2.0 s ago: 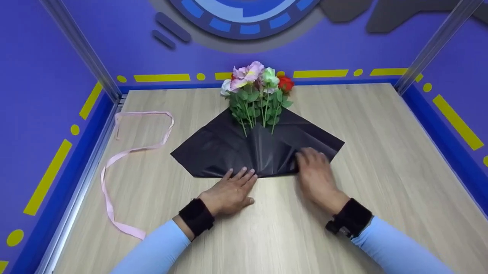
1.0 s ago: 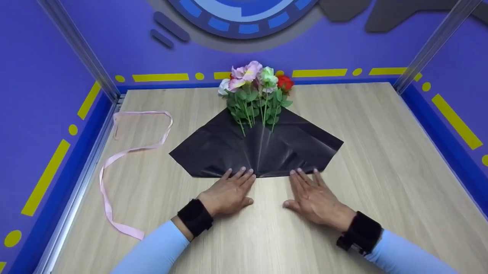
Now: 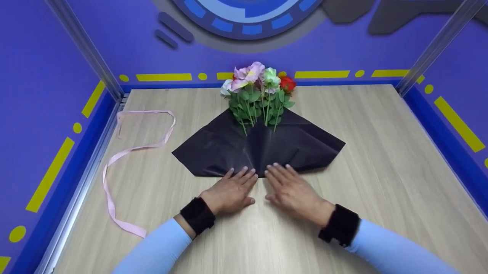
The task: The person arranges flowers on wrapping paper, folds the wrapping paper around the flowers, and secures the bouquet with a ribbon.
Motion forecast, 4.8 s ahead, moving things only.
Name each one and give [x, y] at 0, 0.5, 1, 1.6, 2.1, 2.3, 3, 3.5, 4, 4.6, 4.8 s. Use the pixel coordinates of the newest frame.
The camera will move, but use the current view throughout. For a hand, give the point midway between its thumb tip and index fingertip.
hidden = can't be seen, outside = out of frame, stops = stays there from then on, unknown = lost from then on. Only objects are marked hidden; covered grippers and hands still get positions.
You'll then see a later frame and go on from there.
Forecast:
left hand: [258, 190] [255, 190] [214, 191] [249, 187] [259, 193] unknown

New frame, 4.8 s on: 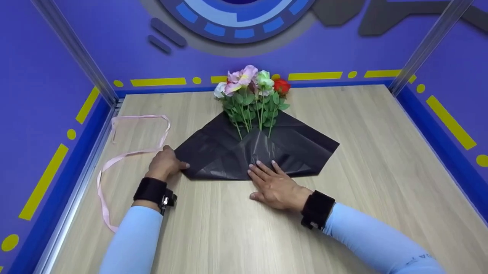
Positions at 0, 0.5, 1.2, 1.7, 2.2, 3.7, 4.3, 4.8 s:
black wrapping paper: [255, 151] [256, 151] [258, 149] [262, 147] [274, 141] stops
left hand: [182, 161] [184, 149] [238, 167] [242, 170] [257, 153] [266, 165] [261, 167] [253, 187]

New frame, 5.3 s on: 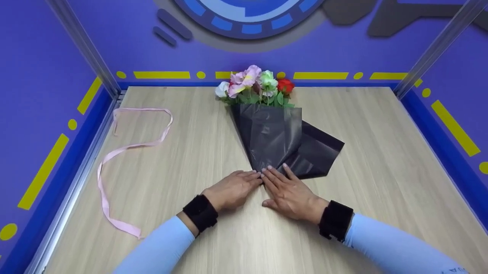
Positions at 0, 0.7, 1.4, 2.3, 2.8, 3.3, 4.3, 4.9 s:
left hand: [258, 187] [254, 184] [250, 175] [241, 153] [239, 149] [240, 150] [237, 149] [236, 141]

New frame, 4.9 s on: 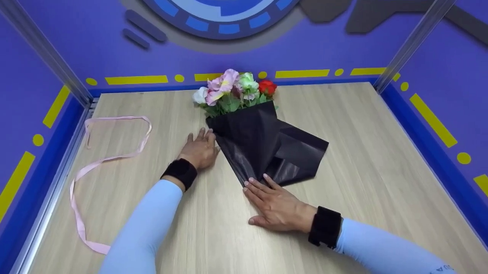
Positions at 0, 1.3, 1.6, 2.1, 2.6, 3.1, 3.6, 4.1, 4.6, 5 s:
left hand: [219, 146] [220, 140] [212, 135] [237, 185] [236, 189] [229, 178] [223, 162] [218, 151] [215, 142] [216, 139]

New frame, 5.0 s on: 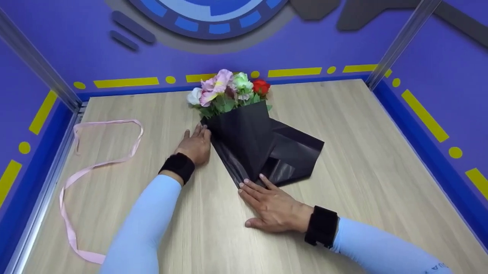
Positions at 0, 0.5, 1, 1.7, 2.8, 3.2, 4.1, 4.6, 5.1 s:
left hand: [211, 140] [208, 135] [227, 159] [253, 202] [255, 203] [254, 201] [259, 194] stops

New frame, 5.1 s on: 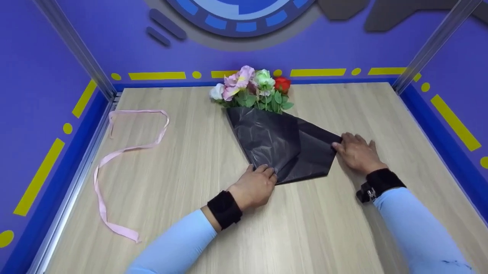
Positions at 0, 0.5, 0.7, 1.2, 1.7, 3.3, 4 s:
black wrapping paper: [278, 144] [278, 143] [278, 144] [277, 143] [280, 143] [261, 139] [255, 139]
left hand: [274, 184] [276, 182] [278, 180] [280, 184] [281, 184] [283, 183] [244, 154]
right hand: [339, 142] [336, 143] [332, 143] [328, 139] [324, 154] [284, 148] [260, 163]

